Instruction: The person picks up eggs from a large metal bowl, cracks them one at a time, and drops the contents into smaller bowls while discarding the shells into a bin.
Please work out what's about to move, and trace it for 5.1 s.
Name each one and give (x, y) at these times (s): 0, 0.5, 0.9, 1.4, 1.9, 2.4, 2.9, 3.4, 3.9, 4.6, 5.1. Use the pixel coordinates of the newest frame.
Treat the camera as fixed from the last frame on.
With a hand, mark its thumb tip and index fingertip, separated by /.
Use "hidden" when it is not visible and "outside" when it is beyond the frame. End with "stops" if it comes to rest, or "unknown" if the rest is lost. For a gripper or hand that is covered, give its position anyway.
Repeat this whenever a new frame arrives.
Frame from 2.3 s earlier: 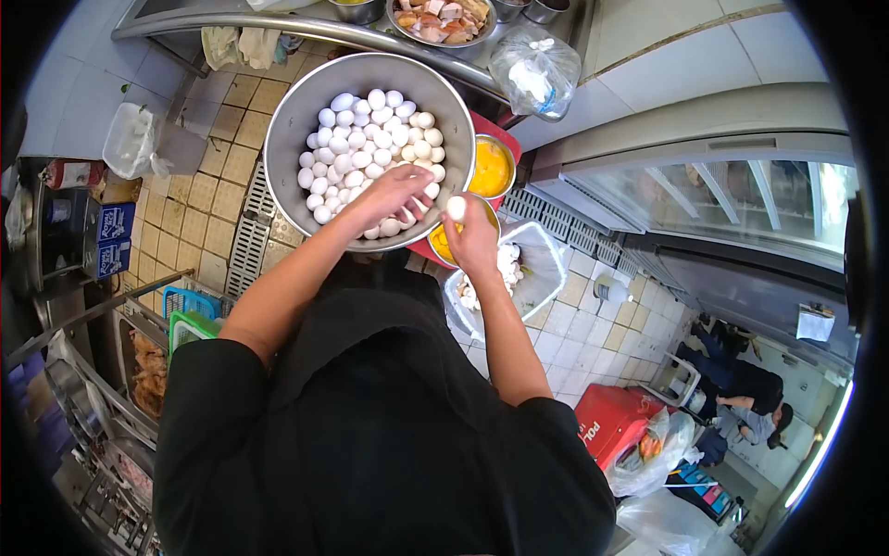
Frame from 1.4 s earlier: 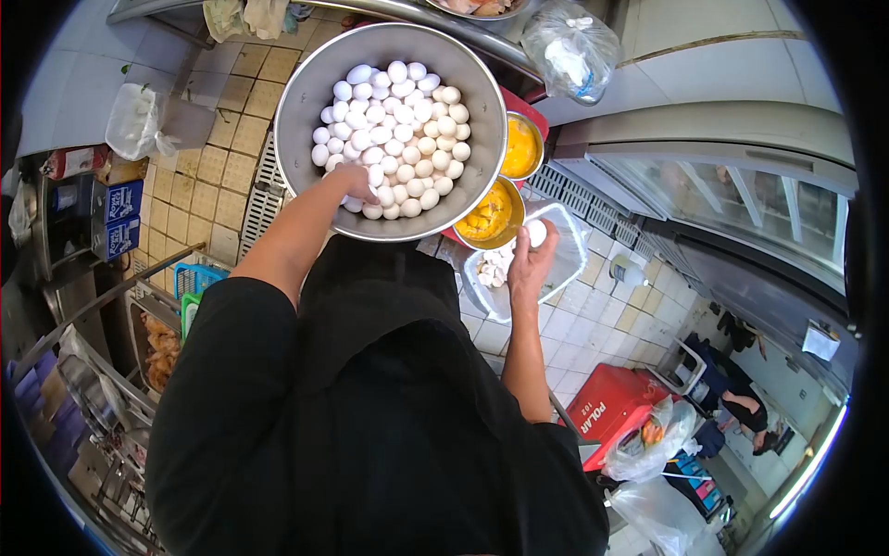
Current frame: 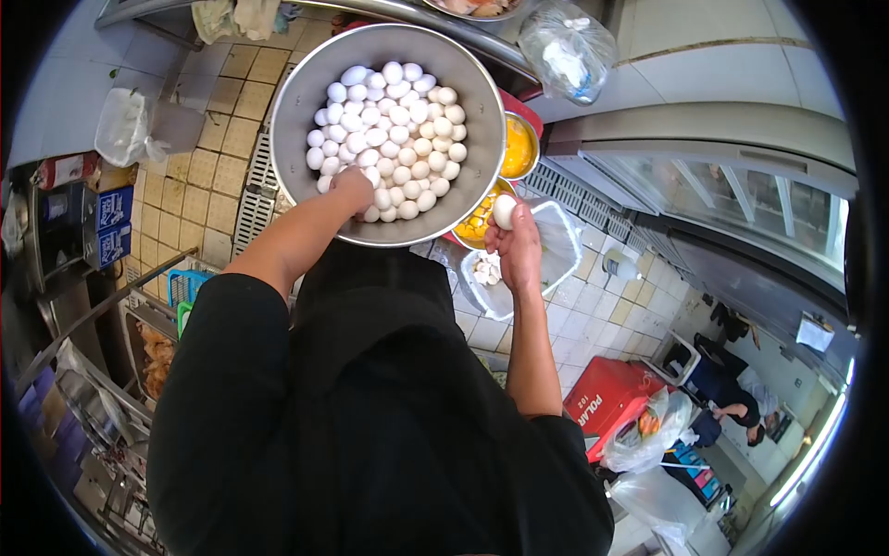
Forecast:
white egg: (506, 211) (500, 218) (511, 223) (537, 258) hidden hidden hidden hidden hidden hidden hidden
white egg: hidden hidden (400, 198) (465, 199) (484, 206) (510, 228) (545, 256) hidden hidden hidden hidden
white egg: hidden hidden (386, 203) (440, 211) (431, 195) (430, 208) (440, 205) (494, 220) (514, 229) hidden hidden
white egg: hidden hidden (368, 199) (423, 222) (414, 212) (410, 224) (419, 224) (451, 221) (392, 218) (457, 204) (481, 205)
left hand: (355, 217)/(355, 197) (353, 212)/(348, 194) (403, 194)/(390, 191) (455, 194)/(453, 198) (447, 174)/(444, 188) (431, 209)/(439, 196) (444, 209)/(451, 192) (488, 210)/(477, 189) (411, 191)/(410, 196) (462, 210)/(466, 192) (436, 166)/(423, 173)
right hand: (509, 208)/(502, 200) (481, 222)/(501, 203) (499, 225)/(519, 212) (526, 253)/(558, 235) (474, 214)/(489, 190) (497, 229)/(516, 215) (529, 255)/(555, 242) (477, 229)/(498, 202) (498, 228)/(518, 218) (520, 260)/(550, 240) (469, 213)/(489, 193)

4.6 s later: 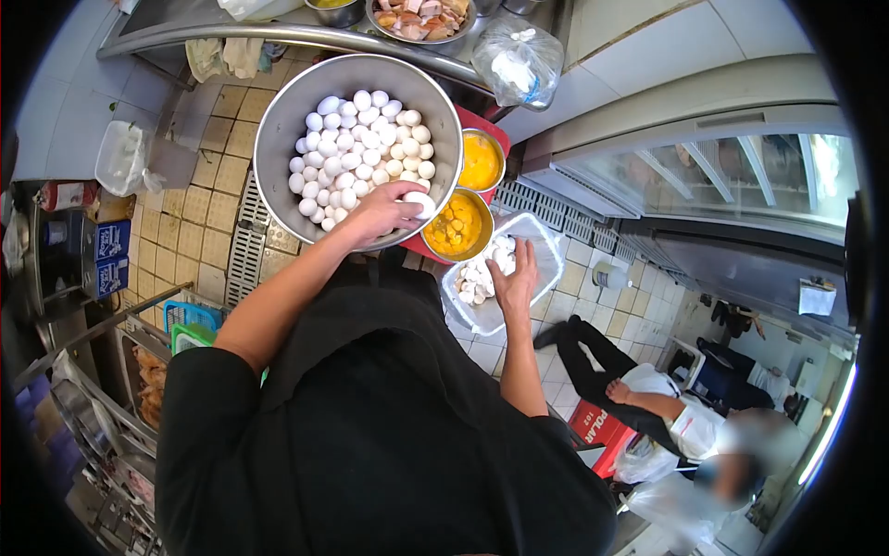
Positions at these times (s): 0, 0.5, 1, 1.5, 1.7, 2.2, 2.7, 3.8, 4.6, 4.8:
white egg: (418, 206) (442, 206) (464, 223) (512, 256) hidden hidden hidden hidden hidden hidden
white egg: hidden hidden hidden hidden (411, 198) (447, 203) (481, 224) hidden hidden hidden
white egg: hidden hidden hidden hidden hidden hidden hidden (429, 205) (487, 222) (488, 223)
left hand: (422, 209)/(426, 195) (397, 173)/(388, 184) (356, 226)/(353, 213) (369, 203)/(375, 198) (401, 199)/(417, 194) (360, 239)/(349, 232) (344, 237)/(348, 232) (429, 204)/(436, 196) (374, 216)/(366, 211) (369, 228)/(359, 218)
right hand: (490, 261)/(518, 238) (432, 214)/(448, 195) (453, 226)/(471, 215) (501, 258)/(529, 245) (456, 233)/(491, 197) (432, 213)/(453, 185) (467, 224)/(486, 211) (462, 245)/(488, 209) (472, 223)/(489, 211) (475, 226)/(494, 213)

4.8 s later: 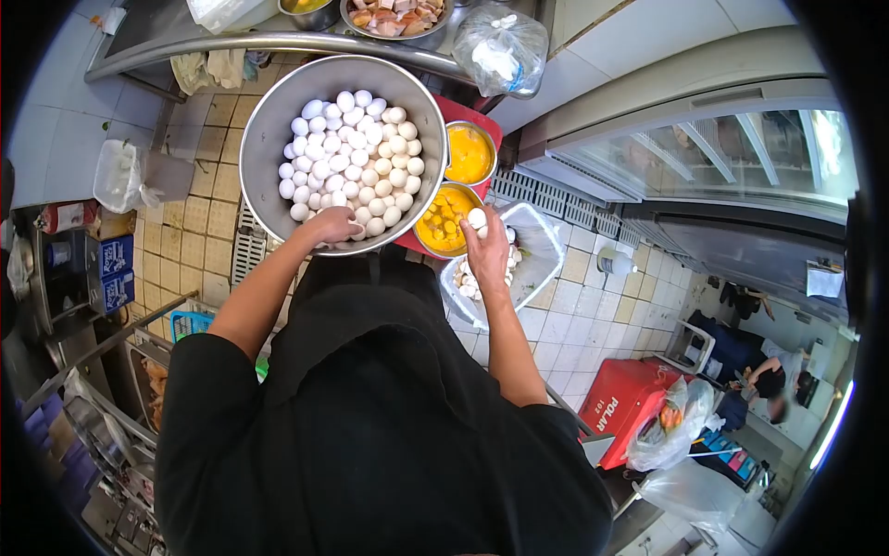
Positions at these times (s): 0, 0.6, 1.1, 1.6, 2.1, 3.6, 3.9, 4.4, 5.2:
white egg: hidden hidden hidden hidden (442, 174) (501, 251) hidden hidden hidden
white egg: hidden hidden hidden hidden (366, 184) (406, 202) (434, 211) (463, 213) (475, 221)
white egg: hidden hidden hidden hidden (358, 204) (392, 222) (410, 206) (364, 214) (387, 219)
left hand: (360, 230)/(350, 220) (357, 206)/(357, 191) (377, 223)/(383, 214) (374, 232)/(375, 218) (362, 185)/(364, 184) (405, 206)/(397, 193) (435, 218)/(429, 205) (370, 198)/(371, 204) (383, 221)/(393, 207)
right hand: (463, 222)/(483, 208) (488, 244)/(507, 228) (406, 164)/(412, 161) (389, 152)/(393, 147) (442, 171)/(441, 161) (493, 265)/(518, 244) (422, 225)/(444, 192) (447, 217)/(466, 199) (458, 221)/(478, 204)

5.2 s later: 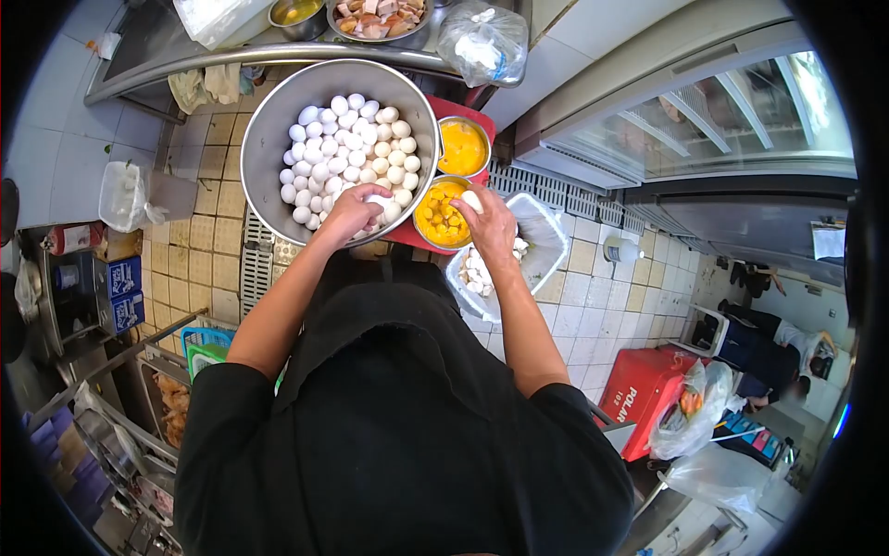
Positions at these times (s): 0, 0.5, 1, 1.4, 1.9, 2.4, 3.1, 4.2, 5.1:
white egg: (385, 208) (378, 206) (434, 205) (422, 192) (471, 200) (479, 200) hidden hidden hidden
white egg: hidden hidden hidden hidden hidden hidden hidden (401, 148) (435, 194)
white egg: hidden hidden hidden hidden hidden hidden hidden (320, 155) (356, 184)
white egg: hidden hidden hidden hidden hidden hidden hidden (316, 169) (337, 204)
left hand: (381, 211)/(390, 197) (380, 210)/(387, 197) (437, 194)/(433, 178) (368, 181)/(369, 186) (375, 222)/(368, 216) (368, 230)/(362, 221) (320, 173)/(319, 151) (311, 160)/(319, 145) (337, 183)/(348, 170)
right hand: (454, 203)/(472, 186) (461, 202)/(484, 183) (431, 229)/(449, 190) (413, 202)/(429, 179) (456, 204)/(476, 188) (460, 207)/(486, 182) (372, 152)/(381, 135) (404, 146)/(400, 142) (421, 204)/(435, 180)

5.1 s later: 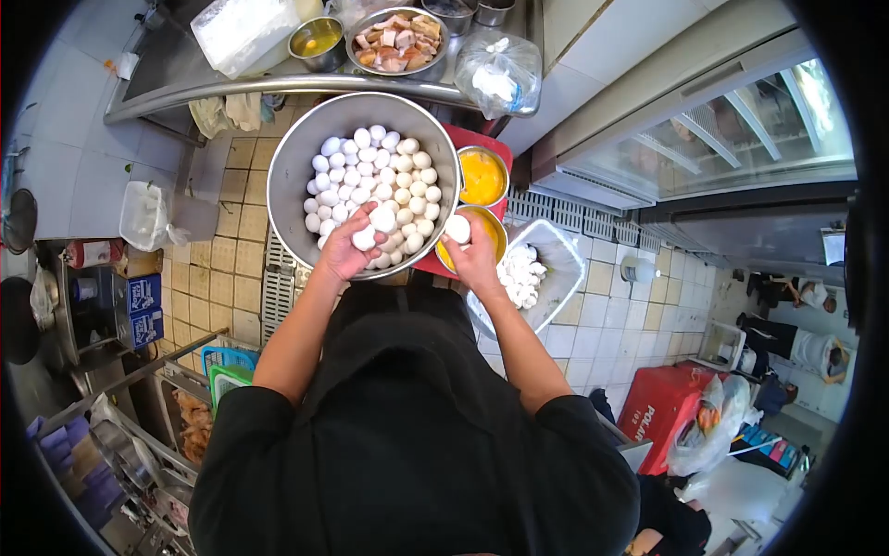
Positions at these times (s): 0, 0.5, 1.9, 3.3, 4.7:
white egg: (457, 228) (486, 234) hidden hidden hidden
white egg: (382, 218) (388, 227) (378, 228) (466, 219) (518, 264)
white egg: (364, 238) (369, 246) (363, 250) (409, 227) (424, 224)
left hand: (363, 218)/(373, 204) (372, 228)/(383, 210) (369, 233)/(376, 211) (436, 211)/(428, 197) (421, 226)/(427, 212)
right hand: (444, 237)/(457, 215) (475, 241)/(491, 222) (451, 230)/(461, 212) (449, 229)/(460, 208) (510, 271)/(534, 248)

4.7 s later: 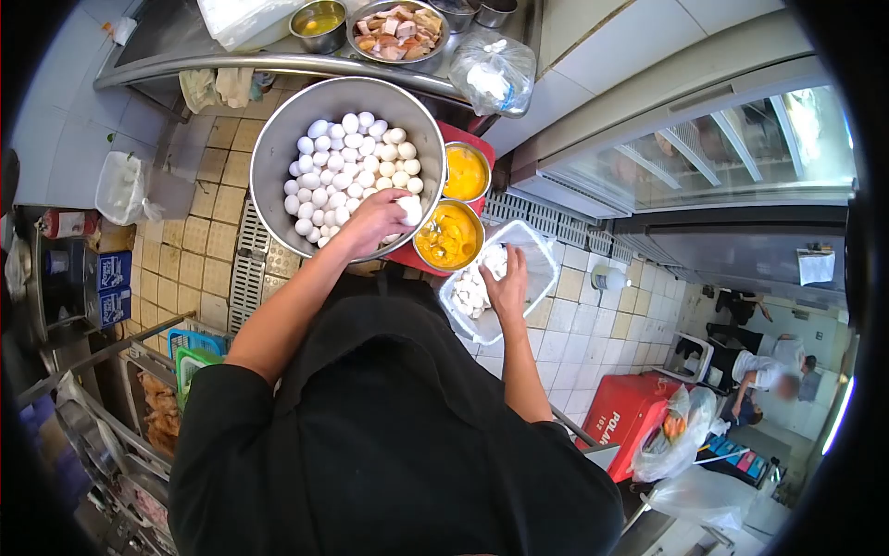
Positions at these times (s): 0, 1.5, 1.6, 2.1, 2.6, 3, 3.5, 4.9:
white egg: (408, 210) (502, 257) (490, 253) hidden hidden hidden hidden hidden
white egg: hidden hidden hidden hidden hidden (464, 199) (453, 219) hidden
white egg: hidden hidden hidden hidden hidden (382, 182) (386, 192) (431, 213)
white egg: hidden hidden hidden hidden hidden (364, 199) (370, 219) (365, 228)
left hand: (405, 212)/(412, 199) (344, 219)/(338, 207) (352, 204)/(349, 184) (376, 213)/(373, 191) (377, 211)/(376, 189) (383, 181)/(382, 185) (378, 184)/(388, 193) (384, 184)/(389, 211)
right hand: (488, 266)/(513, 244) (491, 267)/(511, 249) (486, 254)/(503, 236) (385, 202)/(395, 188) (382, 199)/(387, 196) (451, 206)/(456, 189) (438, 222)/(453, 206) (421, 223)/(436, 202)

